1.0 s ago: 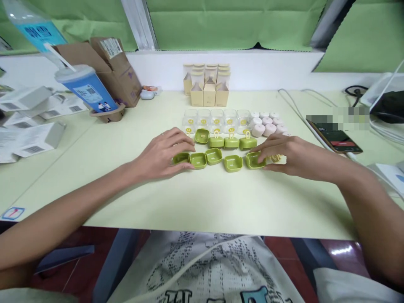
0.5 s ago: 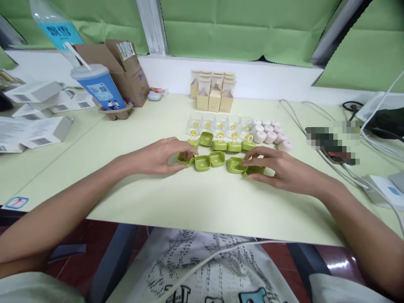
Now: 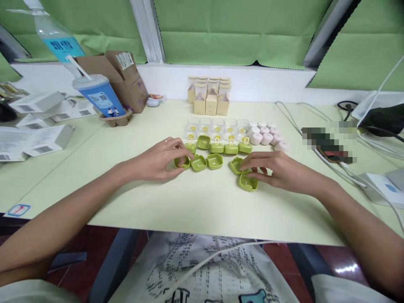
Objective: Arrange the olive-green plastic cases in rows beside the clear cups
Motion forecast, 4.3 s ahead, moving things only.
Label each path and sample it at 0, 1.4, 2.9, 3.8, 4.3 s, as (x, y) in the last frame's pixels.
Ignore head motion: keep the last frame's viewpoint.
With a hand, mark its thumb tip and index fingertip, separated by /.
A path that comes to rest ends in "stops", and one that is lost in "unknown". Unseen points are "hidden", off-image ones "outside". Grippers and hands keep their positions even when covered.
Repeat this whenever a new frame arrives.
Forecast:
olive-green plastic case: (182, 162) (178, 160) (186, 163) (186, 167) (188, 171)
olive-green plastic case: (215, 162) (213, 166) (218, 170) stops
olive-green plastic case: (247, 181) (255, 173) (248, 167) (249, 168) (253, 173)
left hand: (182, 167)/(192, 161) (212, 170)/(219, 165) (191, 173)/(194, 153) (196, 172)/(198, 165) (197, 177)/(199, 173)
right hand: (247, 174)/(238, 173) (249, 172)/(239, 171) (242, 174)/(241, 157) (238, 172)/(237, 161) (242, 179)/(240, 167)

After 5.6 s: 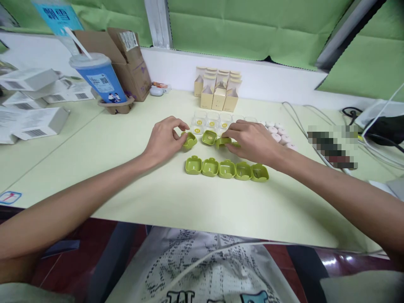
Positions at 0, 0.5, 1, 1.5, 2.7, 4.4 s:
olive-green plastic case: (189, 142) (191, 142) (190, 143) (190, 143) (209, 152) (221, 156)
olive-green plastic case: (236, 146) (236, 146) (241, 149) (240, 153) stops
olive-green plastic case: hidden hidden hidden (254, 145) hidden (259, 153)
left hand: (185, 135)/(187, 133) (185, 141)/(189, 135) (186, 144)/(192, 133) (187, 150)/(193, 139) (215, 168)/(213, 144) (218, 156)/(219, 159)
right hand: (228, 141)/(224, 140) (227, 140)/(229, 137) (244, 149)/(238, 146) (261, 147)/(251, 142) (217, 151)/(213, 154) unknown

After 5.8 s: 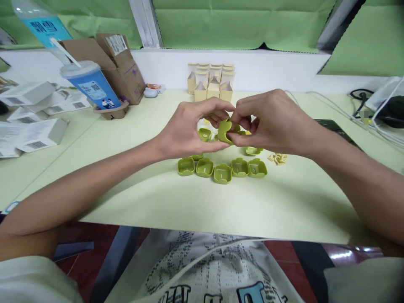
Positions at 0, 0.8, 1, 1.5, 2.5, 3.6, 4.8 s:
olive-green plastic case: (221, 141) (221, 141) (221, 141) (224, 126) (230, 132) (224, 158) (224, 158)
olive-green plastic case: (227, 131) (185, 150) (186, 152) stops
olive-green plastic case: (253, 150) (253, 150) (253, 150) (253, 150) (253, 150) (245, 143) (233, 127)
left hand: (237, 151)/(238, 115) (185, 156)/(191, 146) (182, 159)/(192, 148) (230, 145)/(232, 106) (236, 148)/(230, 134) (232, 139)/(229, 138) (234, 139)/(233, 121)
right hand: (235, 133)/(235, 138) (233, 131)/(231, 136) (226, 133)/(224, 139) (228, 125)/(227, 131) (246, 129)/(249, 127) (248, 141)/(250, 141) (250, 124)/(252, 123)

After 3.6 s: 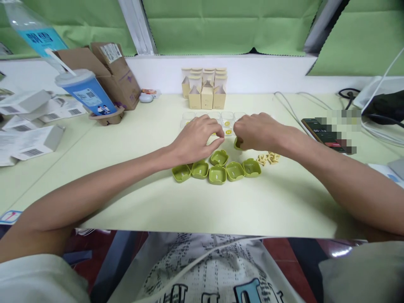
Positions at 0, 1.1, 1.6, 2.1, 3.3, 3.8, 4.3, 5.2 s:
olive-green plastic case: hidden hidden hidden (198, 138) (211, 105) (215, 110) (216, 106) (239, 125)
olive-green plastic case: (239, 144) (224, 129) (232, 132) (235, 145) (232, 155) stops
left hand: (225, 141)/(222, 139) (227, 140)/(225, 122) (233, 146)/(227, 121) (193, 139)/(197, 134) (231, 117)/(226, 91) (227, 124)/(223, 96) (231, 117)/(223, 92) (232, 133)/(232, 111)
right hand: (242, 142)/(244, 142) (241, 125)/(242, 124) (231, 136)/(234, 134) (244, 148)/(253, 146) (206, 111)/(209, 106) (206, 104)/(214, 107) (213, 103)/(220, 102) (241, 137)/(238, 139)

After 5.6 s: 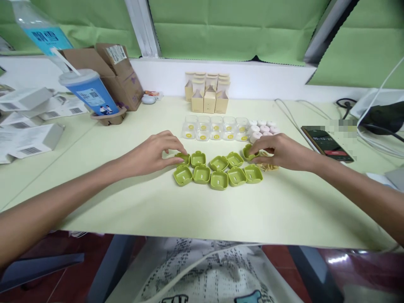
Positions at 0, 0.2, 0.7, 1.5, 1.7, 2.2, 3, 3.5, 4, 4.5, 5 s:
olive-green plastic case: (198, 159) (198, 159) (198, 159) (200, 154) (199, 146) (202, 144) stops
olive-green plastic case: (251, 153) (251, 157) hidden hidden hidden (249, 160) (251, 152) (241, 146) stops
olive-green plastic case: (218, 164) (218, 164) (220, 160) (214, 155) (213, 149) (214, 147) stops
olive-green plastic case: (182, 159) (184, 159) (184, 157) (185, 153) (186, 150) (188, 144) stops
olive-green plastic case: (235, 160) (235, 160) (235, 160) (235, 160) (235, 160) (235, 160) (235, 153) (228, 146) stops
left hand: (186, 160)/(186, 157) (189, 161)/(190, 157) (195, 163)/(197, 160) (197, 158)/(196, 160) (196, 150)/(196, 152) (196, 146)/(197, 143) (229, 153)/(227, 153) (191, 147)/(187, 141) (193, 146)/(189, 146) (189, 178)/(193, 169) (200, 182)/(198, 177)
right hand: (253, 159)/(249, 158) (248, 160)/(243, 159) (216, 163)/(218, 169) (219, 151)/(209, 157) (217, 149)/(209, 151) (223, 144)/(214, 141) (245, 155)/(235, 156) (235, 148)/(238, 154) (234, 146)/(234, 148) (248, 182)/(243, 169) (225, 193)/(233, 177)

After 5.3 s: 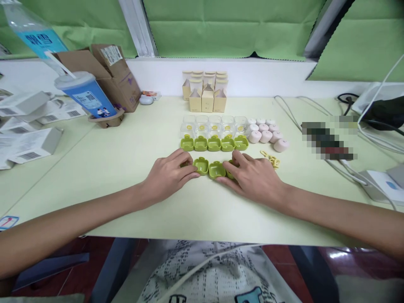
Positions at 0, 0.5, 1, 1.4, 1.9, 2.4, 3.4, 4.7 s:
olive-green plastic case: (186, 166) (187, 159) (185, 155) (186, 157) (188, 158) (188, 156) (184, 158) (185, 156)
olive-green plastic case: (201, 167) (200, 157) stops
olive-green plastic case: (217, 170) (214, 158) stops
olive-green plastic case: (232, 170) (231, 160) (230, 157) stops
olive-green plastic case: (247, 171) (246, 165) (245, 159) (253, 154) (245, 157) (246, 156) (245, 156) (242, 155)
left hand: (199, 172)/(194, 172) (200, 163)/(196, 152) (195, 164)/(189, 143) (203, 167)/(185, 132) (204, 163)/(187, 133) (209, 166)/(188, 127) (193, 170)/(180, 130) (198, 162)/(186, 134)
right hand: (216, 176)/(226, 168) (220, 167)/(232, 160) (230, 164)/(233, 158) (247, 157)/(259, 145) (246, 162)/(247, 159) (230, 160)/(241, 141) (235, 163)/(245, 136) (226, 171)/(231, 165)

